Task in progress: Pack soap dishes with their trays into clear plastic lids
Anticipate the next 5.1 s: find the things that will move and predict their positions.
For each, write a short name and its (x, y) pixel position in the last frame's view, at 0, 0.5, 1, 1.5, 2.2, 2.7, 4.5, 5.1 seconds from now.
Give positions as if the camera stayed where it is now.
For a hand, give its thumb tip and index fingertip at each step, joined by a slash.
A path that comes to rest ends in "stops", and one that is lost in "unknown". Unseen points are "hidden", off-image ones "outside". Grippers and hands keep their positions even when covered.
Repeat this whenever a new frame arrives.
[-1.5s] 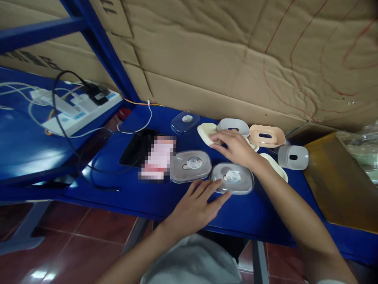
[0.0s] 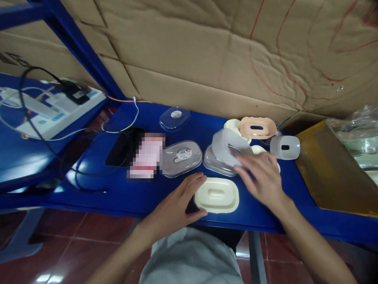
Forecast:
gray soap dish: (232, 149) (220, 197) (219, 199) (220, 201) (219, 199) (219, 200) hidden (214, 182)
clear plastic lid: (174, 118) (174, 118) (174, 118) (181, 124) (236, 204) (220, 200) hidden (214, 181)
left hand: (201, 209)/(206, 178) (204, 214)/(212, 192) (204, 214)/(211, 194) (203, 215)/(210, 194) (206, 218)/(202, 175) (205, 218)/(210, 183) unknown
right hand: (237, 169)/(231, 159) (226, 219)/(211, 210) (235, 166)/(216, 156) (190, 136)/(177, 118) (231, 227)/(241, 194) (222, 220)/(224, 200) unknown

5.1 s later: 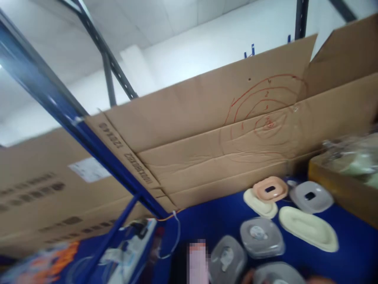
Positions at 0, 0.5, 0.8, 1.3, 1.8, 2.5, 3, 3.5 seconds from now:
gray soap dish: (279, 276) outside outside (264, 246) (249, 222) stops
gray soap dish: (311, 196) (311, 196) (311, 196) (300, 189) (283, 229) (281, 249) stops
cream soap tray: (308, 229) (308, 229) (308, 229) (308, 229) (308, 229) (287, 209) stops
clear plastic lid: (279, 275) outside outside (264, 244) (249, 220) stops

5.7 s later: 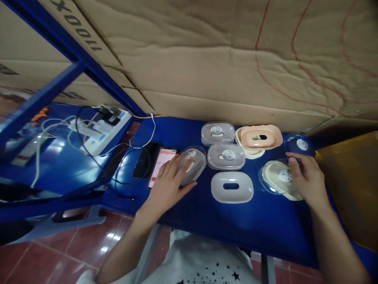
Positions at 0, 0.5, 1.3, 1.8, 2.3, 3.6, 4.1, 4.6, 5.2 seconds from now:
gray soap dish: (191, 166) (192, 163) (194, 146) stops
gray soap dish: (232, 187) (232, 187) (227, 186) (233, 194) (225, 191) (238, 211) (237, 204) (235, 202) (228, 197)
cream soap tray: (283, 180) (283, 180) (283, 180) (283, 180) (283, 180) (238, 209) hidden hidden hidden
clear plastic lid: (278, 177) (275, 178) (278, 172) (267, 177) (302, 171) (279, 200) (241, 203) (236, 201) (229, 196)
clear plastic lid: (191, 163) (192, 161) (194, 143) stops
left hand: (194, 179)/(192, 159) (194, 179)/(195, 165) (217, 198)/(223, 188) (223, 207)/(228, 193) (215, 202)/(220, 191) (222, 222)/(231, 210) (225, 216)/(229, 193) (222, 212)/(228, 183) (223, 214)/(228, 193)
right hand: (292, 159)/(287, 155) (287, 160)/(280, 157) (274, 184)/(277, 162) (268, 194)/(271, 167) (295, 184)/(317, 168) (268, 214)/(280, 187) (237, 219)/(241, 195) (229, 218)/(229, 198) (238, 216)/(230, 191)

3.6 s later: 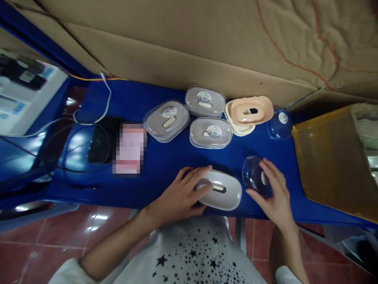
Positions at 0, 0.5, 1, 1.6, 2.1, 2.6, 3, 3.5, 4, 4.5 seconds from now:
gray soap dish: (219, 189) (217, 183) (216, 182) (208, 179) (181, 158) (177, 157) stops
peach soap dish: (251, 110) (251, 110) (251, 110) (251, 110) (251, 110) (255, 132) (264, 179) (224, 186) (222, 181) (222, 179)
cream soap tray: (238, 122) (238, 122) (238, 122) (238, 122) (249, 150) (222, 186) (218, 186) (220, 181) (221, 179) (221, 178)
clear plastic lid: (258, 176) (221, 183) (218, 181) (209, 178) (182, 157) (177, 156) stops
left hand: (202, 200)/(211, 188) (205, 194)/(210, 173) (203, 190)/(209, 163) (203, 193)/(209, 173) (187, 181)/(193, 169) (211, 197)/(219, 186) (229, 215)/(227, 180) (212, 199)/(209, 179) (211, 194)/(209, 177) (211, 194)/(209, 176)
right hand: (246, 188)/(259, 163) (217, 196)/(222, 173) (210, 195)/(209, 178) (218, 195)/(210, 172) (245, 170)/(244, 160) (250, 152)/(246, 145) (276, 200)/(277, 172) (235, 196)/(235, 177) (234, 191)/(231, 174) (234, 190)/(231, 173)

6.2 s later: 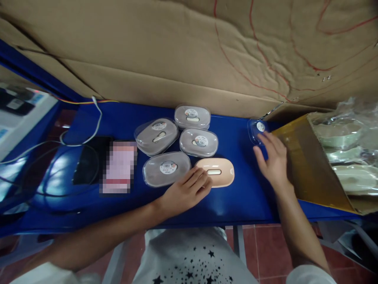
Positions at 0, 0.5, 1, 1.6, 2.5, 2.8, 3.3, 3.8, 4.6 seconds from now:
gray soap dish: (198, 143) (198, 143) (198, 143) (198, 143) (198, 143) (198, 143) (198, 143) (198, 143) (209, 150)
gray soap dish: (167, 169) (167, 169) (167, 169) (167, 169) (167, 169) (169, 171) (202, 174) (187, 179) (187, 179)
peach soap dish: (214, 172) (213, 172) (211, 175) (209, 170) (245, 159) (244, 154) (251, 135) (257, 128) (257, 128)
cream soap tray: (214, 172) (213, 172) (211, 174) hidden hidden (239, 179) stops
clear plastic lid: (200, 142) (200, 142) (200, 142) (200, 142) (200, 142) (200, 142) (200, 142) (204, 141) (224, 124)
clear plastic lid: (167, 168) (167, 168) (167, 168) (167, 168) (176, 146) (186, 148) stops
clear plastic lid: (258, 131) (243, 145) (240, 158) (205, 164) (253, 138) stops
left hand: (201, 188)/(211, 183) (190, 181)/(200, 180) (200, 186)/(203, 173) (198, 181)/(198, 168) (179, 161)/(182, 142) (179, 188)/(178, 176) (198, 186)/(206, 182) (168, 167)/(174, 157) (163, 147)/(162, 140)
right hand: (250, 152)/(254, 136) (243, 155)/(250, 142) (245, 174)/(248, 154) (215, 187)/(209, 167) (246, 159)/(246, 151) (239, 167)/(236, 157) (240, 156)/(228, 141) (208, 154)/(202, 133) (218, 157)/(207, 154)

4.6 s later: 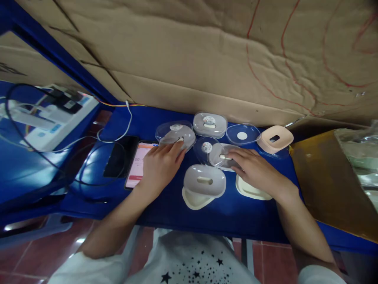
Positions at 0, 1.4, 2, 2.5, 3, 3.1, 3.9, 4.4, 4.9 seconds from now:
gray soap dish: (178, 140) (176, 151) stops
gray soap dish: (210, 125) (210, 125) (210, 125) (213, 128) (222, 118) (228, 125) (217, 138) stops
gray soap dish: (226, 157) (257, 158) (253, 159) (261, 158) (268, 158) (269, 157) (257, 138) stops
gray soap dish: (204, 181) (204, 181) (204, 181) (204, 181) (204, 181) (204, 181) (201, 186) (223, 186) (202, 192)
cream soap tray: (197, 198) (197, 198) (197, 198) (197, 198) (197, 198) (197, 198) (197, 204) (208, 197) hidden
clear plastic lid: (210, 122) (211, 122) (180, 118) stops
left hand: (183, 150)/(183, 144) (209, 134)/(215, 116) (199, 129)/(202, 117) (216, 138)/(216, 133) (221, 122)/(221, 122) (224, 126)/(226, 124) (196, 205)/(194, 189) (194, 210)/(201, 194) (188, 204)/(194, 184)
right hand: (234, 165)/(223, 160) (253, 159)/(254, 161) (248, 163)/(246, 162) unknown

